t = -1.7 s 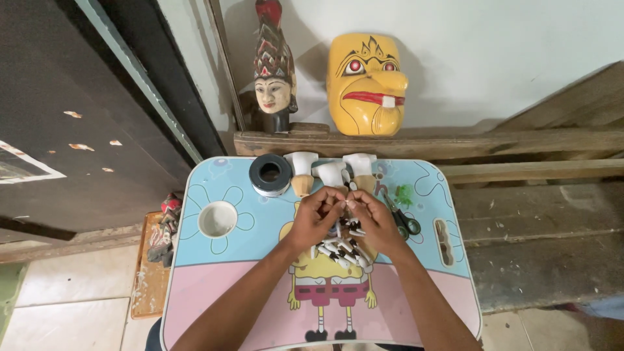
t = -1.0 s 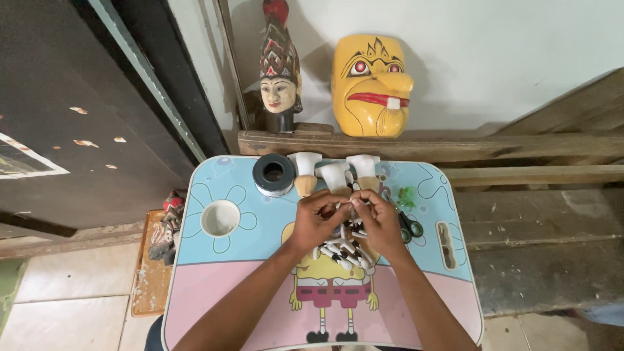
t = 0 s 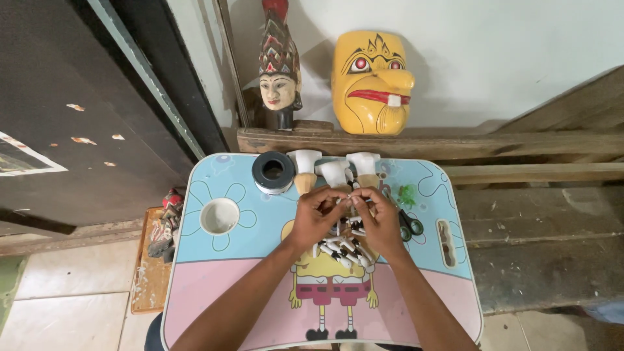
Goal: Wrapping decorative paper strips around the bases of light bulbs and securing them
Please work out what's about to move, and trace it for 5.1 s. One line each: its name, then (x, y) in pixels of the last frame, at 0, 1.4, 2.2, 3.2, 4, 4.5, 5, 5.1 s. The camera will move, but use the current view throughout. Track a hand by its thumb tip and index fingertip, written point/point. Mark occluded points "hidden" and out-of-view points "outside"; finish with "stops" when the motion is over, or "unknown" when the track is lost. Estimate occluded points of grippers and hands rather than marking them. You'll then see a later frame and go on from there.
left hand: (348, 203)/(348, 199) (336, 188)/(341, 189) (337, 189)/(343, 187) (336, 192)/(343, 191) (343, 197)/(344, 193) (332, 188)/(335, 187) (347, 202)/(349, 200) (348, 201)/(351, 200)
right hand: (356, 199)/(351, 197) (347, 205)/(344, 203) (359, 199)/(356, 196) (340, 210)/(356, 186) (358, 197)/(363, 188) (355, 199)/(357, 191) (363, 200)/(352, 200) (352, 201)/(351, 203)

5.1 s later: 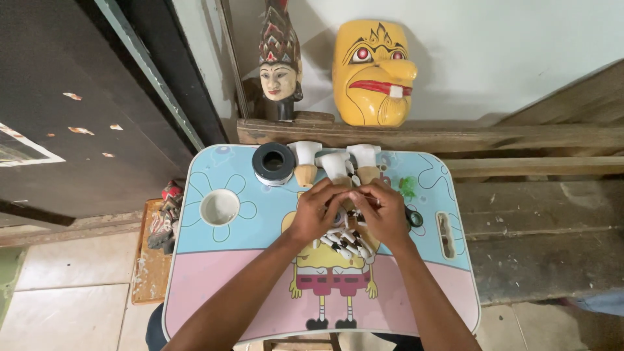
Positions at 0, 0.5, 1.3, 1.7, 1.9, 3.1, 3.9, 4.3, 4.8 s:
white puppet arm with black band: hidden hidden hidden hidden hidden (348, 206) (344, 186) stops
thin white string: (351, 193) (355, 192) (353, 195) (355, 193) (352, 195) (369, 186) (357, 187) stops
left hand: (348, 193)/(352, 192) (345, 190)/(348, 189) (350, 193)/(353, 195) (344, 189)/(346, 191) (351, 194)/(351, 194) (355, 214)/(355, 204) (347, 190)/(350, 187) (351, 192)/(354, 192) (350, 191)/(356, 190)
right hand: (353, 193)/(351, 195) (359, 195)/(357, 193) (356, 199)/(354, 195) (359, 195)/(356, 195) (355, 200)/(353, 194) (374, 183)/(369, 187) (360, 185)/(357, 187) (358, 188)/(355, 186) (357, 191)/(352, 192)

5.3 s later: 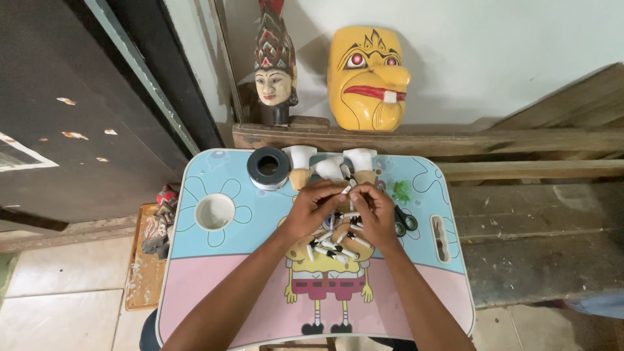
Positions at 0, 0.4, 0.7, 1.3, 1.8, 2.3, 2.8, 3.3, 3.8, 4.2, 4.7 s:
left hand: (346, 195)/(354, 190) (348, 195)/(355, 192) (348, 197)/(354, 191) (349, 197)/(355, 191) (348, 197)/(354, 192) (348, 197)/(354, 193) (349, 201)/(352, 196) stops

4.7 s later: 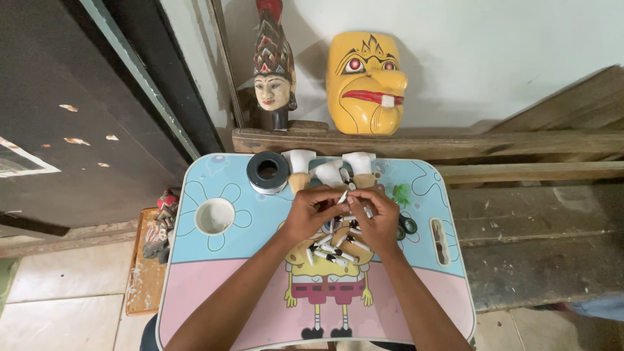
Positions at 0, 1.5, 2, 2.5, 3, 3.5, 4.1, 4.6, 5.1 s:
white puppet arm with black band: (342, 199) (342, 200) (342, 200) (342, 202) (343, 201) (340, 204) (329, 195) (330, 189) (335, 188)
thin white string: (349, 197) (349, 197) (350, 198) (351, 198) (361, 194) (371, 196) (352, 199) (342, 200) (344, 197)
left hand: (350, 207)/(352, 193) (350, 211)/(351, 197) (350, 209)/(350, 196) (353, 209)/(353, 195) (349, 206)/(349, 196) (350, 206)/(347, 200) (340, 198)/(336, 193) (337, 196)/(336, 192) (343, 196)/(343, 195)
right hand: (350, 197)/(348, 194) (349, 196)/(349, 193) (349, 201)/(352, 192) (350, 202)/(348, 192) (369, 190)/(365, 187) (399, 178)/(396, 180) (356, 197)/(355, 197) (350, 202)/(346, 197) (351, 203)/(346, 196)

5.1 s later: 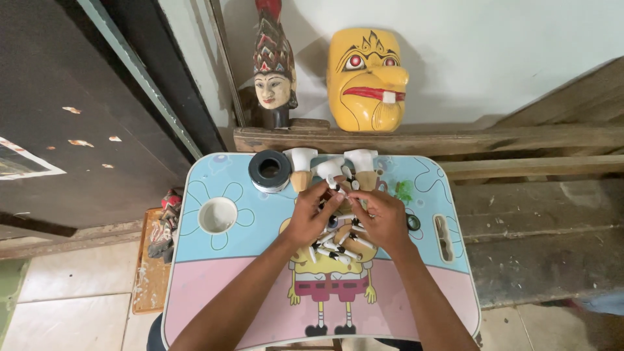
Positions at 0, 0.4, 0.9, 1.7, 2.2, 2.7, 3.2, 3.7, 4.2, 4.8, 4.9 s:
white puppet arm with black band: (336, 186) (346, 180) (355, 186) (359, 187) (350, 177) (352, 181) (354, 182) (357, 182) (357, 182) (346, 178) (347, 179)
left hand: (344, 194)/(344, 192) (345, 194)/(345, 186) (350, 205)/(348, 195) (351, 206)/(353, 198) (338, 194)/(342, 196) (345, 197)/(344, 187) (346, 198)/(347, 199) (345, 199)/(339, 200) (345, 198)/(343, 198) (337, 195)/(338, 193) (339, 194)/(338, 193)

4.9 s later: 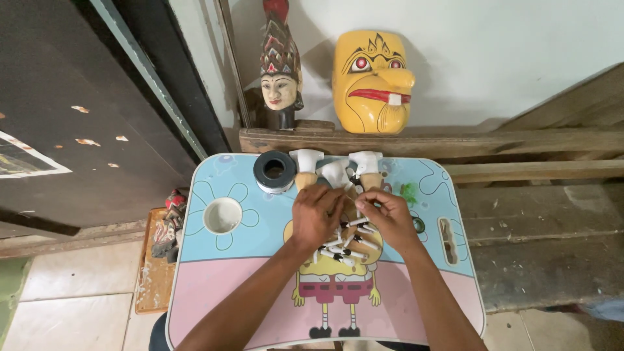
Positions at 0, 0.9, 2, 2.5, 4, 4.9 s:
white puppet arm with black band: (353, 180) (354, 181) (356, 187) (358, 192) (373, 210) (371, 208)
right hand: (358, 204)/(355, 203) (351, 200)/(350, 196) (362, 205)/(363, 204) (365, 195)/(363, 194) (355, 200)/(352, 194) (354, 198)/(352, 177)

